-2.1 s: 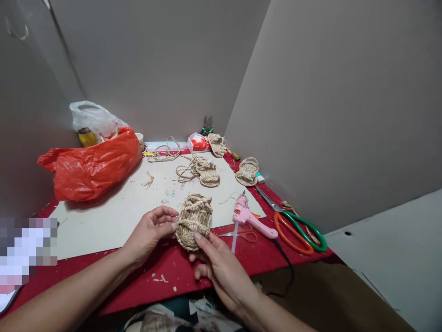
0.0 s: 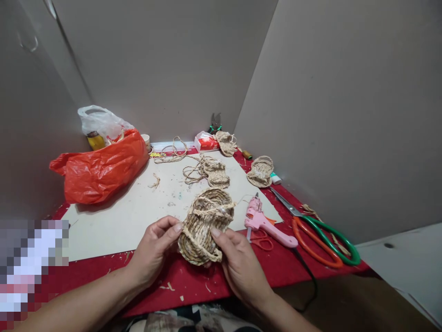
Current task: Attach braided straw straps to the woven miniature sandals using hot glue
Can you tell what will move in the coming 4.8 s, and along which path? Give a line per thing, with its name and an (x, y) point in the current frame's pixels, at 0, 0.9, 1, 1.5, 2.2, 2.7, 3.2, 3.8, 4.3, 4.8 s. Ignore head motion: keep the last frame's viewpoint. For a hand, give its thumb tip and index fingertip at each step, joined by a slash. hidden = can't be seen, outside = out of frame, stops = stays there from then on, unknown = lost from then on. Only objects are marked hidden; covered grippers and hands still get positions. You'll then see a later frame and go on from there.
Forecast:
woven straw miniature sandal: (206, 227) (208, 236) (207, 235) (208, 222) (178, 204) (181, 209) (189, 215) (184, 218) stops
pink hot glue gun: (263, 221) (263, 221) (263, 221) (263, 221) (258, 219) (267, 227) (282, 241) (231, 231) (221, 237) (220, 244)
left hand: (182, 225)/(183, 232) (189, 232)/(185, 238) (188, 232)/(185, 236) (190, 234)/(188, 231) (165, 208)/(163, 207) (165, 220)/(171, 209) (174, 234)/(184, 215) (175, 218)/(176, 218) (176, 219)/(176, 217) (175, 216)/(175, 223)
right hand: (212, 228)/(208, 245) (196, 238)/(194, 231) (195, 236)/(193, 228) (195, 221)/(194, 214) (254, 229)/(261, 214) unknown

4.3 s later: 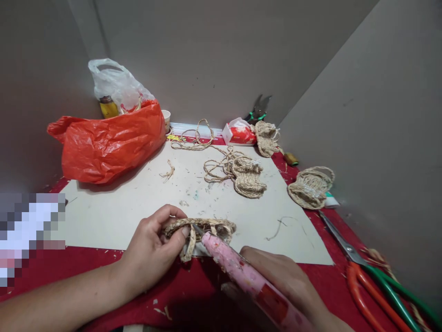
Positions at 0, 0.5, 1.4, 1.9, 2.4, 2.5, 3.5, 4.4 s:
woven straw miniature sandal: (198, 231) (200, 232) (200, 232) (201, 234) (201, 236) (202, 237) (187, 240) (189, 239)
pink hot glue gun: (252, 281) (244, 283) (255, 282) (252, 285) (300, 254) (291, 248) (292, 253) (292, 253)
left hand: (188, 231)/(188, 227) (188, 229)/(185, 236) (185, 230)/(183, 237) (189, 233)/(182, 239) (186, 236)/(182, 238) (186, 236)/(183, 240) (185, 241)/(182, 243) (188, 217)/(183, 230)
right hand: (226, 278)/(251, 291) (222, 275)/(252, 292) (239, 277)/(252, 293) (233, 275)/(260, 296) (291, 258)/(296, 262) (287, 258)/(291, 246) (207, 252)/(194, 245) (206, 248)/(193, 226)

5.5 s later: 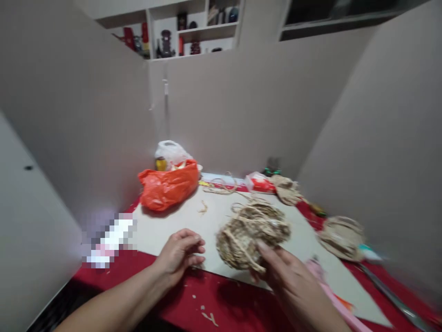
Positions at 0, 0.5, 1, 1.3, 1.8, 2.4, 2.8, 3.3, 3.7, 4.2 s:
woven straw miniature sandal: (251, 237) (213, 264) (242, 235) (248, 237) (244, 240) (242, 248) (240, 246) (246, 247) (250, 246) (252, 247)
left hand: (203, 237)/(198, 240) (188, 235)/(191, 248) (218, 220)/(217, 235) (227, 223)/(228, 233) (224, 232)/(221, 244) (223, 236)/(229, 256) (225, 235)/(236, 250) (224, 234)/(224, 260) (235, 245)/(226, 264) (235, 248)/(228, 257)
right hand: (254, 245)/(254, 266) (218, 258)/(213, 266) (252, 230)/(250, 249) (258, 230)/(257, 249) (246, 232)/(239, 238) (248, 233)/(238, 242) (247, 231)/(231, 238) (241, 246)/(231, 241) (239, 247)/(236, 246) (237, 252)/(229, 257)

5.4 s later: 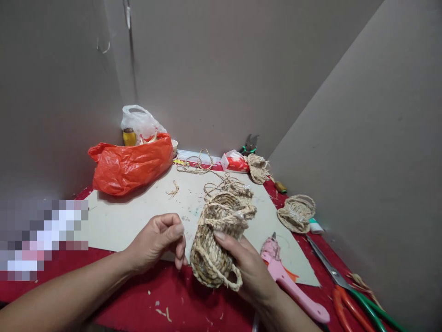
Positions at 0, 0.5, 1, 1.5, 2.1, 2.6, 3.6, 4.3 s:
woven straw miniature sandal: (217, 243) (211, 246) (213, 249) (210, 251) (209, 255) (211, 259) (206, 232) (183, 211)
left hand: (183, 227)/(178, 240) (191, 241)/(187, 244) (195, 241)/(187, 248) (193, 242)/(187, 246) (192, 241)/(185, 242) (191, 248)/(186, 246) (188, 216)/(214, 239) (169, 198)/(198, 213)
right hand: (214, 231)/(203, 227) (202, 245)/(191, 243) (202, 247)/(193, 251) (201, 248)/(191, 248) (199, 251)/(191, 254) (198, 261)/(187, 260) (205, 221)/(194, 223) (210, 228)/(208, 211)

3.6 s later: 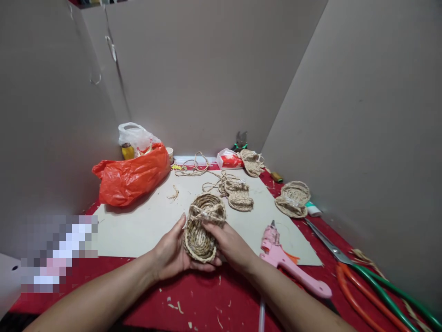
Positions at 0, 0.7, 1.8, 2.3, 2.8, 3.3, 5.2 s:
woven straw miniature sandal: (204, 228) (181, 211) (186, 215) (186, 217) (189, 219) (186, 223) (169, 216)
pink hot glue gun: (283, 258) (283, 258) (283, 258) (283, 258) (283, 258) (283, 258) (234, 222)
left hand: (187, 216)/(213, 233) (168, 202)/(195, 211) (196, 225)/(195, 224) (197, 228)/(197, 224) (199, 230)/(200, 223) (196, 226)/(195, 221) (178, 217)/(179, 212)
right hand: (201, 217)/(193, 221) (205, 222)/(203, 208) (200, 236)/(207, 240) (201, 227)/(201, 228) (202, 228)/(201, 232) (200, 231)/(197, 236) (213, 228)/(216, 216)

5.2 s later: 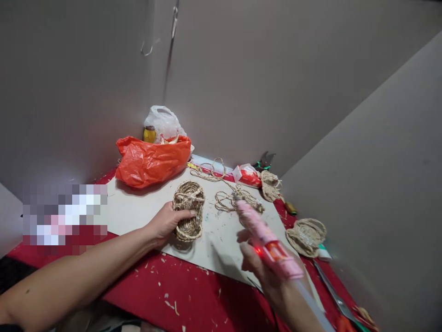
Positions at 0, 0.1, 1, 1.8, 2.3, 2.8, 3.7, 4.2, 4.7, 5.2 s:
woven straw miniature sandal: (188, 211) (188, 210) (191, 215) (193, 213) (192, 213) (188, 206) (203, 231) (204, 234) (203, 231) (196, 220)
pink hot glue gun: (268, 242) (251, 240) hidden (229, 248) (230, 251) (243, 239) (229, 222) stops
left hand: (198, 215)/(198, 210) (199, 215)/(199, 210) (201, 216)/(199, 212) (202, 216)/(201, 212) (201, 216)/(201, 211) (198, 209)/(196, 204) (215, 234)/(218, 230) (216, 238)/(219, 232) (213, 234)/(218, 228) (203, 217)/(208, 218)
right hand: (242, 240)/(241, 228) (230, 244)/(229, 244) unknown

